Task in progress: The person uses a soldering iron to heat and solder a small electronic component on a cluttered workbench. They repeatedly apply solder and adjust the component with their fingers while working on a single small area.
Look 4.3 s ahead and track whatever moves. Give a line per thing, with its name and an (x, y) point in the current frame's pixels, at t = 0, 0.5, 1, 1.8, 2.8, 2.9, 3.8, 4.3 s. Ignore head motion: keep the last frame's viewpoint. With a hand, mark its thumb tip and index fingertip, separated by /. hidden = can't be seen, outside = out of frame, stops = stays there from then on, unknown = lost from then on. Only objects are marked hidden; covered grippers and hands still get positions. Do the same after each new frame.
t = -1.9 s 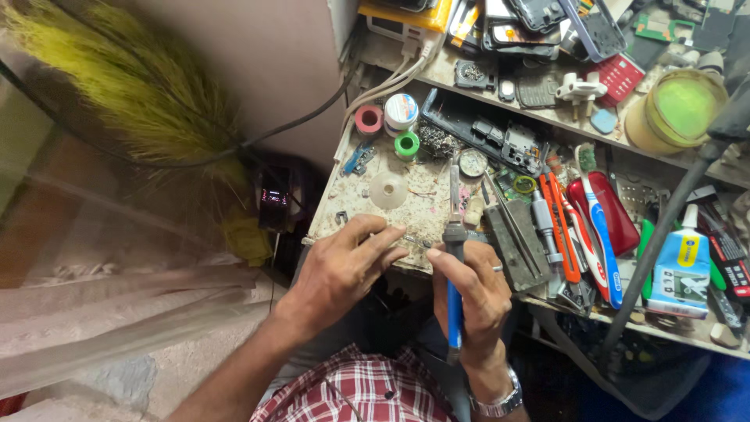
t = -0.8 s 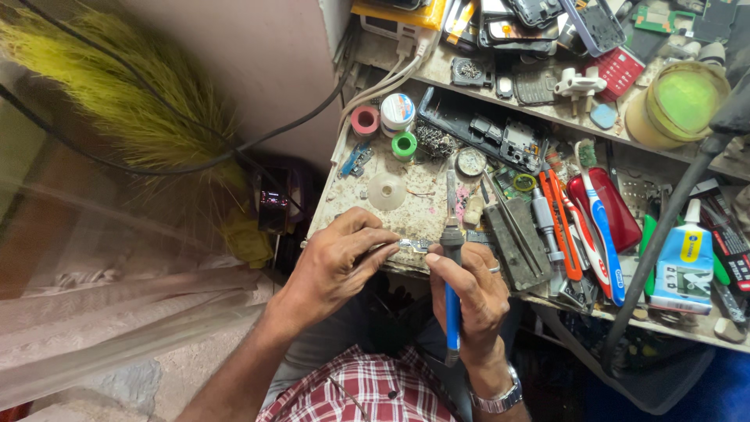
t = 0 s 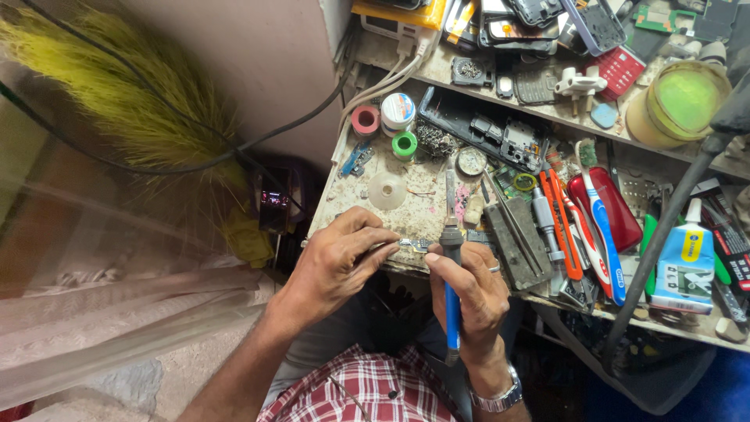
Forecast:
blue soldering iron: (451, 257) (451, 257) (448, 252) (464, 251) (673, 352) (661, 347) (640, 354) (497, 304)
small dark circuit board: (414, 244) (414, 244) (413, 242) (413, 231) (431, 235) stops
round white desoldering wick spool: (387, 190) (387, 190) (387, 190) (387, 190) (387, 190) (387, 190) (412, 194) (404, 307)
left hand: (394, 253)/(397, 237) (394, 253)/(397, 237) (395, 256)/(394, 241) (398, 251)/(393, 237) (455, 292)/(477, 279) (463, 338)/(487, 326) (442, 203)/(439, 189) (422, 322)/(424, 317)
right hand: (429, 254)/(434, 252) (430, 253)/(434, 251) (430, 251)/(431, 245) (437, 247)/(449, 244) (631, 329)/(645, 329) (615, 321)/(634, 320) (580, 324)/(607, 328) (444, 322)/(463, 309)

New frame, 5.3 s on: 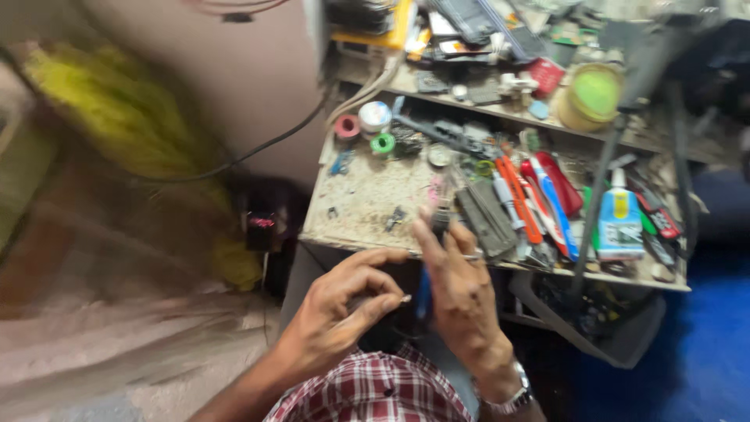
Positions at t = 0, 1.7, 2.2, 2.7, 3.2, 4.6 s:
blue soldering iron: (434, 244) (350, 202) (364, 188) (380, 197) (370, 216) (361, 258)
black-handled scissors: hidden hidden (438, 330) (417, 311) (479, 299) outside
left hand: (392, 302)/(391, 298) (373, 289)/(376, 277) (400, 261)/(399, 246) (408, 266)/(409, 252) (398, 284)/(402, 272) (365, 335)/(369, 320)
right hand: (432, 263)/(422, 219) (690, 297)/outside (415, 375)/(428, 294) (397, 360)/(410, 294) (454, 335)/(486, 297) outside

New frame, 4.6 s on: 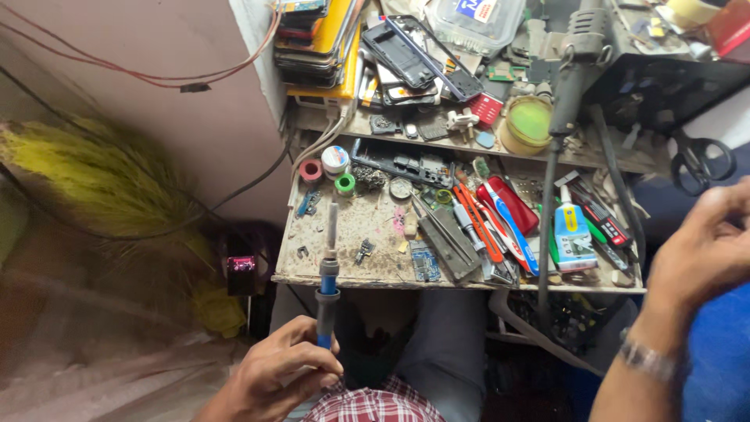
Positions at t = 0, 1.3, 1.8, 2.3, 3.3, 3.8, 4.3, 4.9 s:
blue soldering iron: (327, 305) (429, 291) (453, 286) (483, 273) (451, 223) (453, 224) (517, 250) (469, 310)
round white desoldering wick spool: hidden hidden (353, 343) (385, 205) (394, 200) (395, 200) (365, 224) (344, 291)
left hand: (336, 384)/(338, 369) (379, 328)/(374, 310) (378, 327)/(377, 307) (391, 206)/(391, 198) (393, 205)/(388, 199) (394, 206)/(388, 199) (376, 218)/(375, 207) (354, 286)/(353, 268)
right hand: (686, 210)/(686, 203) (395, 318)/(420, 295) (423, 312)/(441, 296) (485, 271)/(487, 242) (443, 213)/(450, 207) (449, 216)/(457, 211) (537, 242)/(513, 234) (477, 307)/(468, 290)

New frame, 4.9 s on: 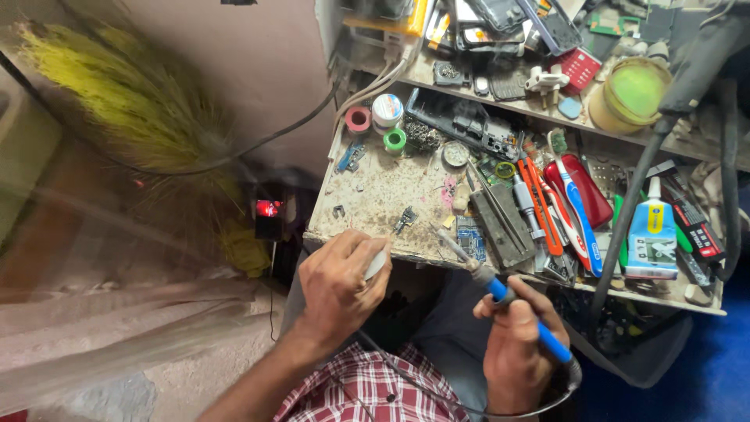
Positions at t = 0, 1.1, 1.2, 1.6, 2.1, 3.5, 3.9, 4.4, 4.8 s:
blue soldering iron: (511, 305) (488, 301) (479, 303) (460, 304) (451, 303) stops
round white desoldering wick spool: (375, 264) (378, 261) (370, 261) (371, 260) (372, 258) (379, 250) (376, 248) (371, 245) (369, 244)
left hand: (387, 259)/(388, 240) (386, 260)/(388, 233) (382, 257)/(384, 233) (382, 258)/(383, 233) (383, 256)/(382, 232) (389, 249)/(380, 235) (387, 247)/(376, 236) (383, 244)/(375, 235) (382, 242)/(374, 234)
right hand: (523, 304)/(513, 281) (489, 307)/(493, 281) (477, 304)/(485, 284) (455, 302)/(466, 294) (445, 300)/(455, 293) (436, 298)/(447, 294) (439, 293)/(451, 292) stops

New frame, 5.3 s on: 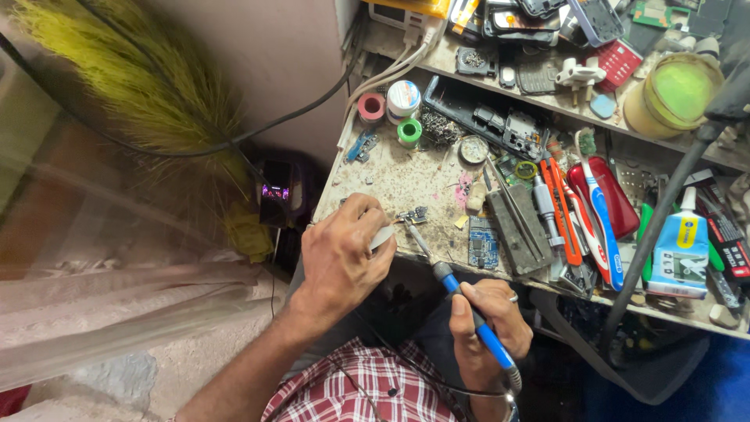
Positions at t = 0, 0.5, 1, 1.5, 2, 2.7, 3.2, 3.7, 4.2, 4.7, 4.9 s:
right hand: (455, 295)/(467, 287) (444, 295)/(455, 291) (443, 295)/(454, 293) (455, 299)/(468, 294) (450, 297)/(464, 293) (446, 294)/(458, 288) (448, 296)/(462, 289) (444, 294)/(456, 289) (438, 295)/(450, 294) stops

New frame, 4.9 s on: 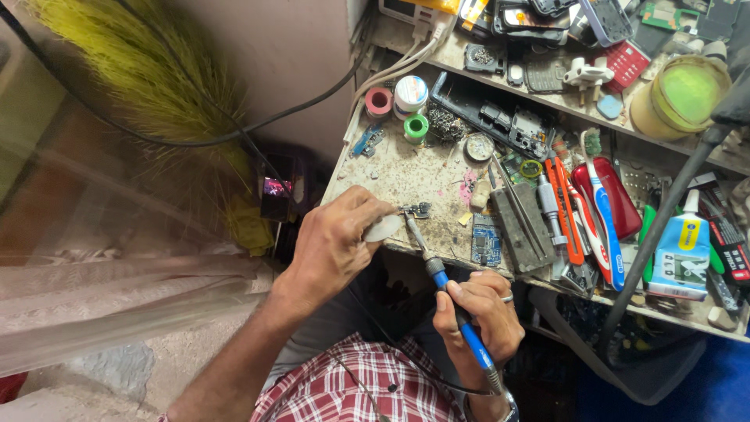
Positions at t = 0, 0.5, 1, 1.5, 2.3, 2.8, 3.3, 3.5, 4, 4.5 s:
right hand: (440, 291)/(451, 289) (442, 290)/(454, 286) (454, 292)/(469, 290) (448, 289)/(461, 287) (443, 285)/(453, 285) (442, 284)/(453, 284) (455, 288)/(466, 285) (450, 285)/(461, 283) (445, 282)/(457, 283) (443, 285)/(453, 283)

